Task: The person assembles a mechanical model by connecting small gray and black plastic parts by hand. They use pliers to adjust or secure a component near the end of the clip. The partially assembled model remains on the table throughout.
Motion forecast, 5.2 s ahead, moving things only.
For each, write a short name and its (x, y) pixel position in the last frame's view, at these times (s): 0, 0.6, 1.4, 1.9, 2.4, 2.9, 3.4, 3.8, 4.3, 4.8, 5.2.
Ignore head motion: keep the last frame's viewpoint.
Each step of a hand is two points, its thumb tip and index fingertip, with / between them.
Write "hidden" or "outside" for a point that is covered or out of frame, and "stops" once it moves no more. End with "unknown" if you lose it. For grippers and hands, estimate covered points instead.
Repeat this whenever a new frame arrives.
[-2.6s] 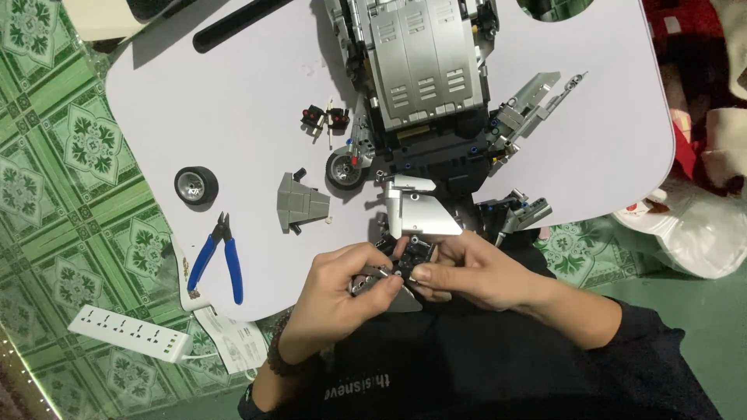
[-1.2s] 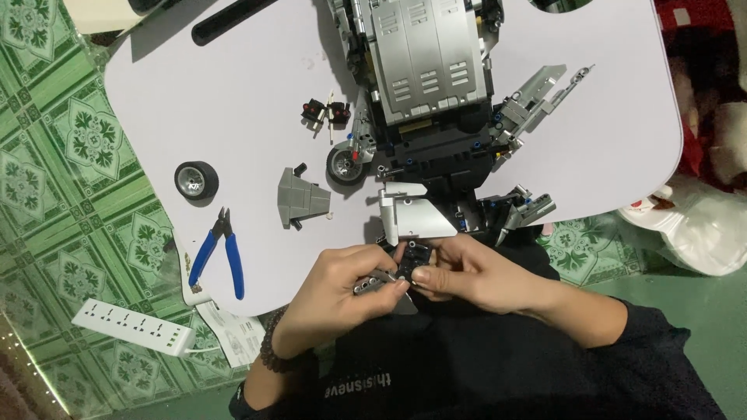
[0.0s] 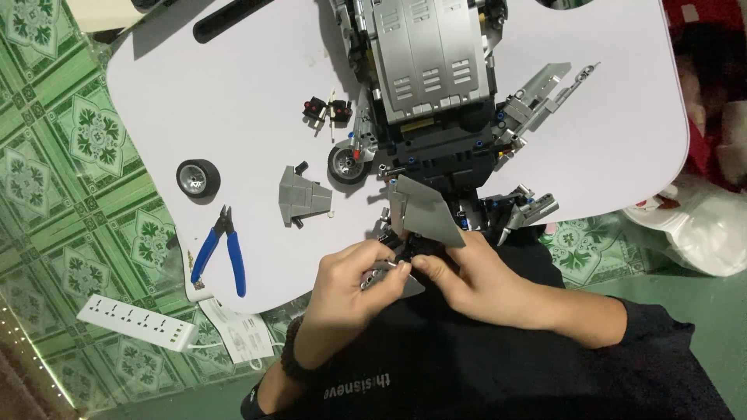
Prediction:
large silver panel assembly with black base: (420, 219) (412, 220) (413, 214) (411, 225) (409, 225) (406, 228) (402, 232) (399, 231) (422, 216) (440, 237) (453, 218)
small gray fin piece: (389, 279) (390, 287) (394, 286) (386, 295) (390, 292) (383, 290) (380, 297) (379, 300) (368, 297) (374, 291) (366, 287)
left hand: (405, 267)/(393, 279) (412, 281)/(399, 280) (408, 276)/(398, 279) (416, 297)/(398, 288) (408, 291)/(395, 283) (403, 289)/(386, 282) (406, 297)/(381, 292) (406, 301)/(383, 296) (386, 292)/(382, 285) (406, 276)/(399, 271) (389, 267)/(389, 266)
right hand: (418, 259)/(400, 227) (415, 265)/(412, 271) (417, 261)/(415, 265) (417, 275)/(398, 279) (417, 277)/(393, 274) (416, 280)/(391, 276) (415, 291)/(393, 285) (419, 288)/(398, 274) (424, 277)/(418, 271) (420, 283)/(429, 287) (428, 275)/(423, 259)

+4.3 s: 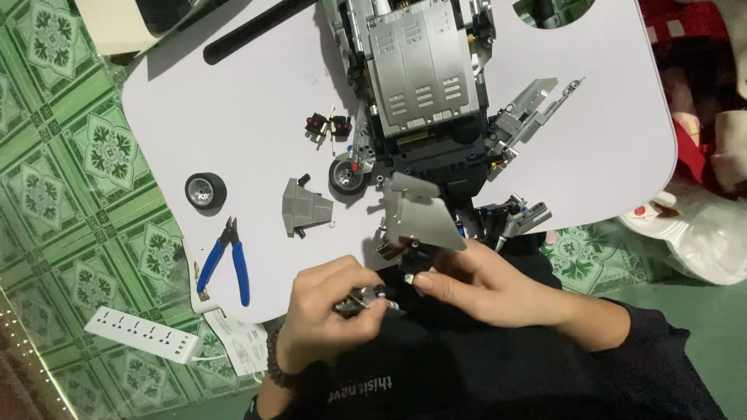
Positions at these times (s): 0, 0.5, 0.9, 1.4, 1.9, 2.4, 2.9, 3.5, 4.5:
large silver panel assembly with black base: (418, 224) (433, 243) (446, 225) (435, 236) (430, 231) (427, 253) (428, 234) (433, 226) (432, 245)
left hand: (383, 296)/(379, 289) (401, 280)/(394, 276) (384, 271)/(385, 270) (393, 273)/(393, 278) (399, 288)/(394, 283) (396, 296)/(390, 291) (397, 293)/(400, 293) (401, 296)/(399, 288) (396, 282)/(397, 276)
right hand: (420, 282)/(414, 277) (415, 287)/(424, 292) (423, 280)/(418, 264) (406, 285)/(406, 275) (410, 293)/(398, 273) (410, 300)/(396, 283) (413, 298)/(389, 259) (414, 287)/(393, 255) (410, 288)/(394, 270)

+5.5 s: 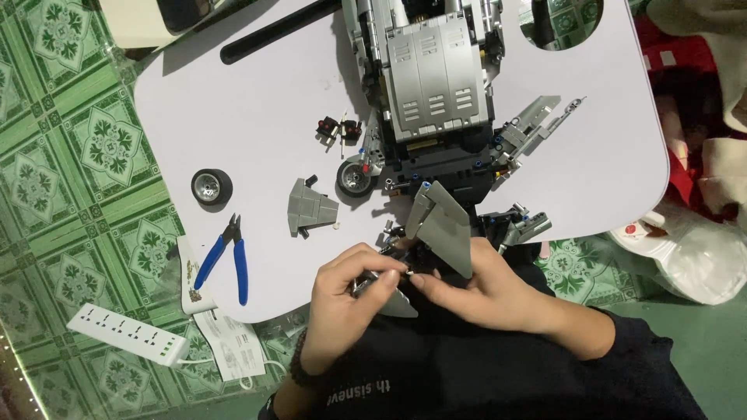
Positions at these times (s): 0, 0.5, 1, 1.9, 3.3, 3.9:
large silver panel assembly with black base: (439, 231) (445, 235) (441, 235) (436, 249) (420, 227) (419, 232)
small gray fin piece: (382, 291) (389, 293) (395, 292) (391, 290) (397, 301) (398, 306)
left hand: (395, 272)/(404, 271) (386, 271)/(388, 271) (396, 278)/(398, 276) (404, 281)/(401, 277) (402, 280)/(400, 290) (406, 288)/(396, 298)
right hand: (415, 277)/(434, 281) (418, 282)/(403, 255) (417, 279)/(408, 254) (421, 284)/(455, 286) (429, 292)/(405, 268) (422, 293)/(407, 282)

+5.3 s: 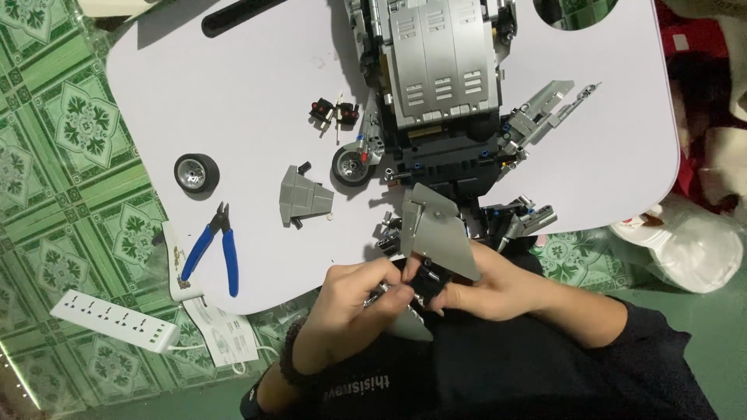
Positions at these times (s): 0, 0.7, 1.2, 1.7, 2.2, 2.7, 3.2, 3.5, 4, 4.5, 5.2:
large silver panel assembly with black base: (433, 239) (435, 255) (419, 243) (444, 230) (470, 216) (471, 212) (469, 217) (456, 250) (454, 258) (434, 259) (472, 238)
small gray fin piece: (400, 313) (405, 315) (396, 313) (390, 302) (381, 286) (373, 267) (357, 276) (377, 289) (383, 290) (386, 295) (381, 289)
left hand: (406, 289)/(390, 300) (422, 309)/(405, 296) (404, 292)/(388, 303) (396, 296)/(400, 281) (389, 299)/(385, 269) (374, 264)/(383, 245) (353, 275)/(364, 256) (374, 288)/(386, 267) (390, 301)/(392, 276) (388, 299)/(391, 295) (381, 298)/(394, 278)
right hand: (430, 300)/(409, 277) (435, 303)/(431, 309) (428, 306)/(400, 286) (440, 285)/(408, 251) (442, 255)/(417, 235) (433, 249)/(416, 230) (429, 261)/(423, 231) (405, 277)/(399, 273) (407, 285)/(404, 283) (407, 294)/(424, 291) (425, 264)/(423, 269)

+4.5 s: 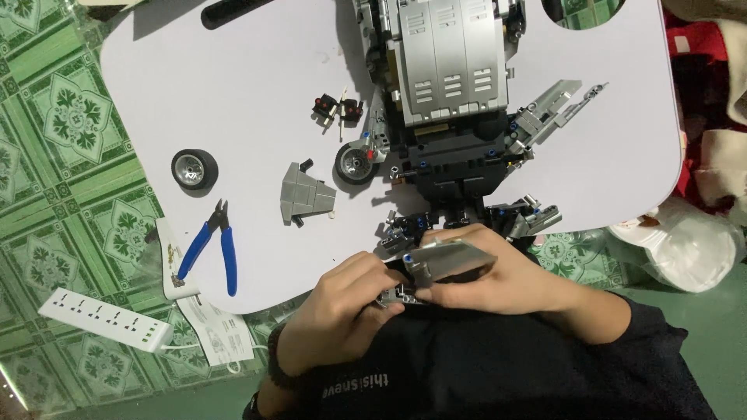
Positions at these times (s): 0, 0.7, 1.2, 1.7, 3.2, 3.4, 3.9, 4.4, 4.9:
large silver panel assembly with black base: (444, 260) (482, 239) (469, 247) (488, 267) (535, 288) (540, 289) (532, 304) stops
small gray fin piece: (394, 296) (389, 290) (354, 282) (400, 295) (412, 238) (415, 241) (416, 243) (418, 242) (423, 240)
blue-handled pliers: (214, 241) (214, 241) (214, 241) (214, 241) (393, 286) (394, 288) (401, 292) (407, 286) (406, 283)
left hand: (397, 301)/(399, 296) (389, 299)/(401, 279) (351, 286)/(356, 269) (387, 289)/(413, 272) (399, 284)/(386, 240) (398, 288)/(391, 242) (427, 291)/(403, 248) (428, 282)/(400, 260) (423, 278)/(407, 257)
right hand: (416, 295)/(433, 292) (435, 265)/(432, 270) (414, 281)/(424, 279) (410, 281)/(441, 281) (445, 258)/(477, 271) (447, 263)/(478, 271) (443, 270)/(474, 281) (446, 270)/(473, 281) (453, 262)/(480, 274)

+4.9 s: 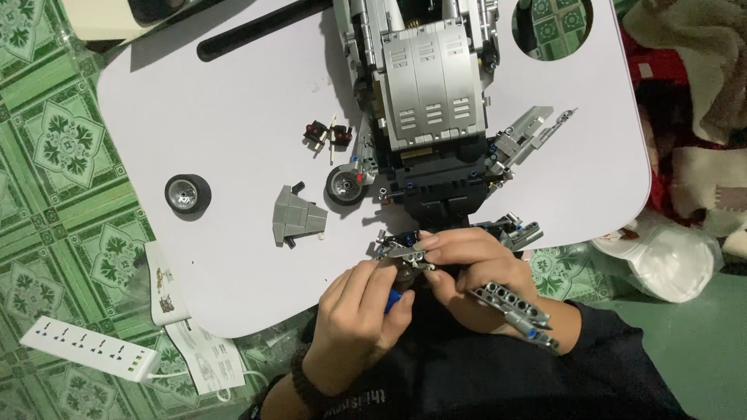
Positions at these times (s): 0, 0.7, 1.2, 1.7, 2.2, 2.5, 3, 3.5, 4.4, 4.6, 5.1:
large silver panel assembly with black base: (514, 313) (508, 281) (520, 308) (517, 313) (514, 314) (523, 301) (520, 312) (521, 312) (515, 311) (510, 310) (492, 335)
small gray fin piece: (409, 255) (392, 272) (401, 270) (402, 269) (406, 271) stops
blue-handled pliers: (393, 297) (363, 313) (364, 306) (368, 306) (374, 302) (377, 306) (380, 302) (378, 307) (365, 307) stops
left hand: (409, 293)/(394, 273) (398, 317)/(365, 281) (406, 303)/(373, 274) (408, 306)/(375, 276) (411, 300)/(381, 272) (411, 308)/(374, 274) (409, 301)/(377, 271) (411, 307)/(376, 274) (412, 311)/(386, 275) (400, 309)/(391, 278) (416, 308)/(397, 269)
right hand: (437, 276)/(463, 287) (430, 274)/(460, 283) (435, 279)/(464, 291) (437, 282)/(461, 295) (441, 282)/(460, 296) (443, 273)/(467, 287) (442, 281)/(466, 290) (441, 282)/(467, 292) (440, 294)/(466, 298) (434, 290)/(464, 300) (441, 298)/(456, 304)

